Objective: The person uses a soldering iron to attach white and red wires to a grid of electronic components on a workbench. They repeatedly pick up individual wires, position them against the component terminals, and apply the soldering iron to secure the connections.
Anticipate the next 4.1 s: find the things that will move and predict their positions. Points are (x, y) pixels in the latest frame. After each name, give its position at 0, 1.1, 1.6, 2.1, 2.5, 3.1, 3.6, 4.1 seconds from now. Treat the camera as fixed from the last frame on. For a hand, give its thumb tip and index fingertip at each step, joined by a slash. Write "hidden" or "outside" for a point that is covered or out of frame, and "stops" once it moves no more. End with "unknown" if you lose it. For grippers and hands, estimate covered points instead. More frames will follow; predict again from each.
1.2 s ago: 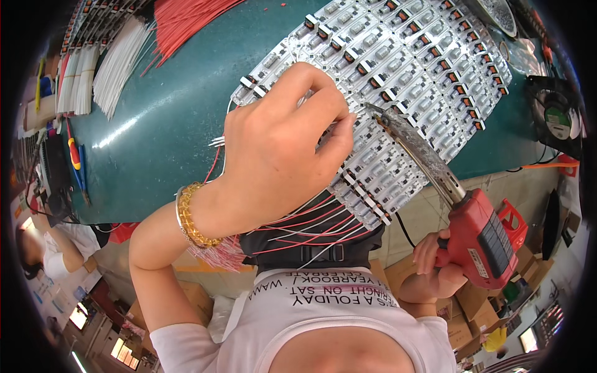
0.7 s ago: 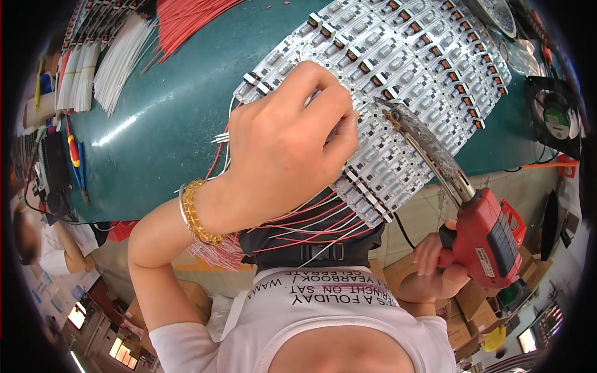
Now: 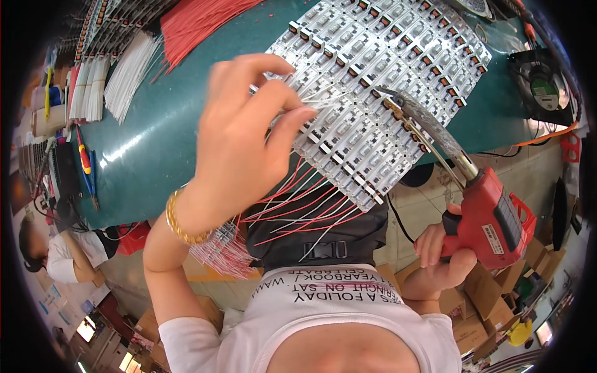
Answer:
red soldering gun: (482, 205) (472, 218) (471, 216) (478, 213) (470, 225) (470, 228) (465, 216) (463, 221)
small bunch of white wires: (312, 100) (234, 110) (233, 110) (237, 118) (245, 116) (243, 115) (238, 117) (238, 117)
left hand: (294, 110)/(292, 109) (331, 129)/(324, 131) (331, 126)/(322, 129) (334, 130)/(335, 124) (343, 126)/(344, 124) (343, 127)/(345, 127) (343, 121)/(340, 119) (342, 114)/(338, 118)
right hand: (474, 259)/(449, 196) (460, 268)/(444, 205) (455, 264)/(443, 201) (466, 264)/(449, 202) (457, 271)/(443, 214) (456, 278)/(445, 212) (450, 265)/(439, 206) (445, 268)/(437, 216)

